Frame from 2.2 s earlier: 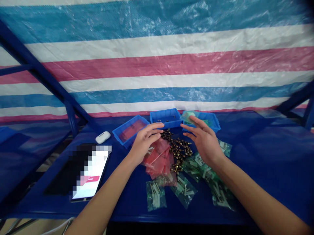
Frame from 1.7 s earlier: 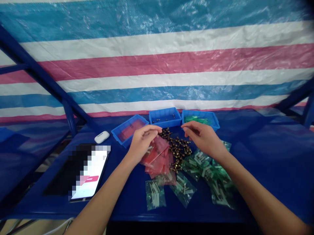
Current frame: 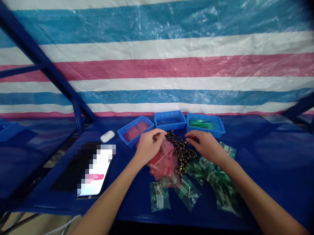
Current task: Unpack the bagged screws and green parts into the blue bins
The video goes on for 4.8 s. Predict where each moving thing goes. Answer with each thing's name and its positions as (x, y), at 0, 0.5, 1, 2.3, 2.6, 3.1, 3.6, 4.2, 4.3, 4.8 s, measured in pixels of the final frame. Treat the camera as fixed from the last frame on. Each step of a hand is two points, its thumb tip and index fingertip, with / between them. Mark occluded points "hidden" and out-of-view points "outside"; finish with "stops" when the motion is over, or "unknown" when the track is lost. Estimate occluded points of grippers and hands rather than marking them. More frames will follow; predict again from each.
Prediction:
small dark brass screw: hidden hidden hidden hidden hidden hidden hidden hidden (185, 141) (178, 125)
right hand: (187, 139)/(184, 137) (184, 139)/(184, 137) (178, 144)/(174, 140) (191, 143)/(191, 143) (185, 148)/(182, 148) (183, 136)/(180, 124) (192, 147)/(192, 149) (188, 142)/(188, 143) (186, 142)/(186, 143) (178, 130)/(178, 126)

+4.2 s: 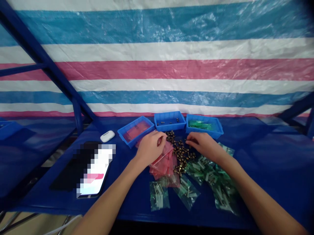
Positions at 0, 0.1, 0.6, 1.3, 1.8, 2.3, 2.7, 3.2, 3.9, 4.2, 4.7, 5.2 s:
pink bag of screws: (163, 153) (163, 153) (163, 153) (163, 153) (162, 150) (171, 130) (170, 134) (172, 132) (137, 127) (143, 129) stops
small dark brass screw: hidden (184, 142) (178, 125) hidden hidden hidden hidden hidden hidden hidden hidden hidden
left hand: (165, 138)/(168, 138) (164, 138)/(168, 138) (164, 138)/(167, 138) (163, 137)/(166, 138) (161, 139)/(165, 136) (159, 126)/(161, 141) (168, 135)/(169, 136) (171, 138)/(171, 137) (130, 125)/(129, 124) (133, 129)/(132, 129) (135, 134)/(135, 134) (135, 133)/(135, 134)
right hand: (187, 142)/(188, 143) (185, 142)/(185, 143) (178, 130)/(178, 126) (185, 140)/(182, 141) (170, 153)/(167, 152) (185, 132)/(183, 134) (178, 141)/(176, 142) (177, 145)/(175, 148) (179, 140)/(180, 146) (179, 141)/(177, 145) (179, 141)/(176, 144) (180, 139)/(179, 145)

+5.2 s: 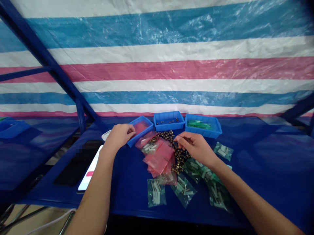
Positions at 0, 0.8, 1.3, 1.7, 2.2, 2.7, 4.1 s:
pink bag of screws: (160, 156) (159, 155) (161, 151) (175, 148) (174, 130) (168, 139) (137, 127)
left hand: (134, 132)/(135, 133) (136, 127)/(132, 131) (152, 125)/(158, 124) (171, 142)/(173, 133) (169, 136)/(166, 135) (174, 145)/(174, 141) (137, 126)/(142, 126)
right hand: (177, 138)/(176, 144) (171, 156)/(167, 156) (173, 146)/(168, 146) (181, 134)/(180, 135) (184, 131)/(181, 127) (178, 138)/(176, 138) (180, 134)/(176, 141)

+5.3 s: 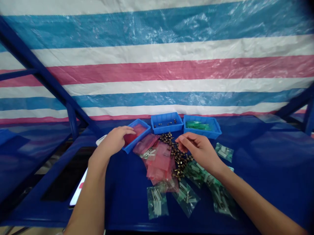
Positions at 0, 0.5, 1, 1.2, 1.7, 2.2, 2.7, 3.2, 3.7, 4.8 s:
pink bag of screws: (134, 133) (141, 129) (126, 137) stops
pink bag of screws: (146, 144) (146, 144) (146, 144) (146, 144) (146, 144) (146, 144) (148, 140) (144, 133) (148, 126) (168, 137)
small dark brass screw: hidden hidden hidden (175, 152) (170, 155) (178, 127) hidden hidden hidden hidden
left hand: (122, 139)/(137, 134) (138, 133)/(144, 130) (150, 134)/(156, 131) (151, 135)/(156, 131) (153, 135)/(158, 133) (151, 138)/(156, 134) (145, 138)/(145, 140) (139, 126)/(138, 124) (136, 121)/(136, 117) (168, 142)/(167, 137)
right hand: (181, 137)/(177, 143) (179, 145)/(176, 146) (177, 154)/(175, 154) (178, 150)/(177, 153) (172, 153)/(170, 154) (183, 126)/(179, 128) (189, 129)/(184, 133) (185, 133)/(181, 137) (180, 139)/(178, 138) (175, 149)/(174, 151)

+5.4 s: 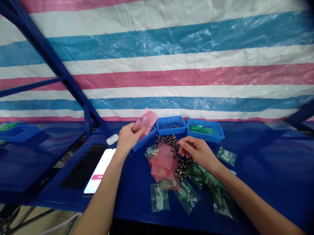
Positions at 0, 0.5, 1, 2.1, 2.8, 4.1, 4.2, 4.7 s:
pink bag of screws: (146, 122) (138, 133) stops
small dark brass screw: hidden hidden hidden (176, 145) (170, 125) hidden hidden hidden
left hand: (145, 128)/(143, 127) (133, 135)/(132, 134) (135, 132)/(135, 127) (164, 139)/(163, 141) (160, 138)/(158, 141) (164, 141)/(163, 141) (164, 142)/(163, 142) (166, 146)/(166, 145)
right hand: (180, 142)/(178, 146) (179, 144)/(179, 150) (180, 144)/(179, 150) (178, 146)/(176, 147) (172, 127)/(171, 126) (181, 128)/(179, 124) (187, 135)/(184, 136) (184, 147)/(182, 145)

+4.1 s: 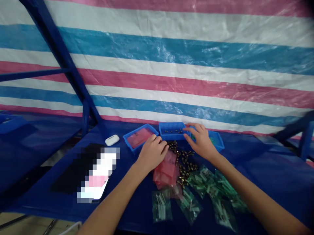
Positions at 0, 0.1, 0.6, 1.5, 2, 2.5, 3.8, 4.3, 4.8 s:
green bag of parts: hidden hidden hidden hidden hidden (206, 173) (203, 158) (181, 149) (197, 139)
small dark brass screw: hidden hidden hidden (186, 151) (181, 153) (181, 125) hidden hidden hidden
left hand: (168, 146)/(166, 146) (168, 148)/(167, 147) (169, 152)/(168, 151) (173, 151)/(172, 150) (179, 158)/(179, 158) (168, 143)/(167, 146) (173, 149)/(173, 150) (179, 154)/(177, 153) (177, 150)/(180, 147)
right hand: (186, 135)/(183, 131) (191, 143)/(188, 143) (186, 154)/(184, 152) (188, 152)/(186, 152) (183, 155)/(180, 152) (183, 127)/(182, 123) (204, 154)/(202, 150) (186, 154)/(184, 144) (200, 144)/(199, 140)

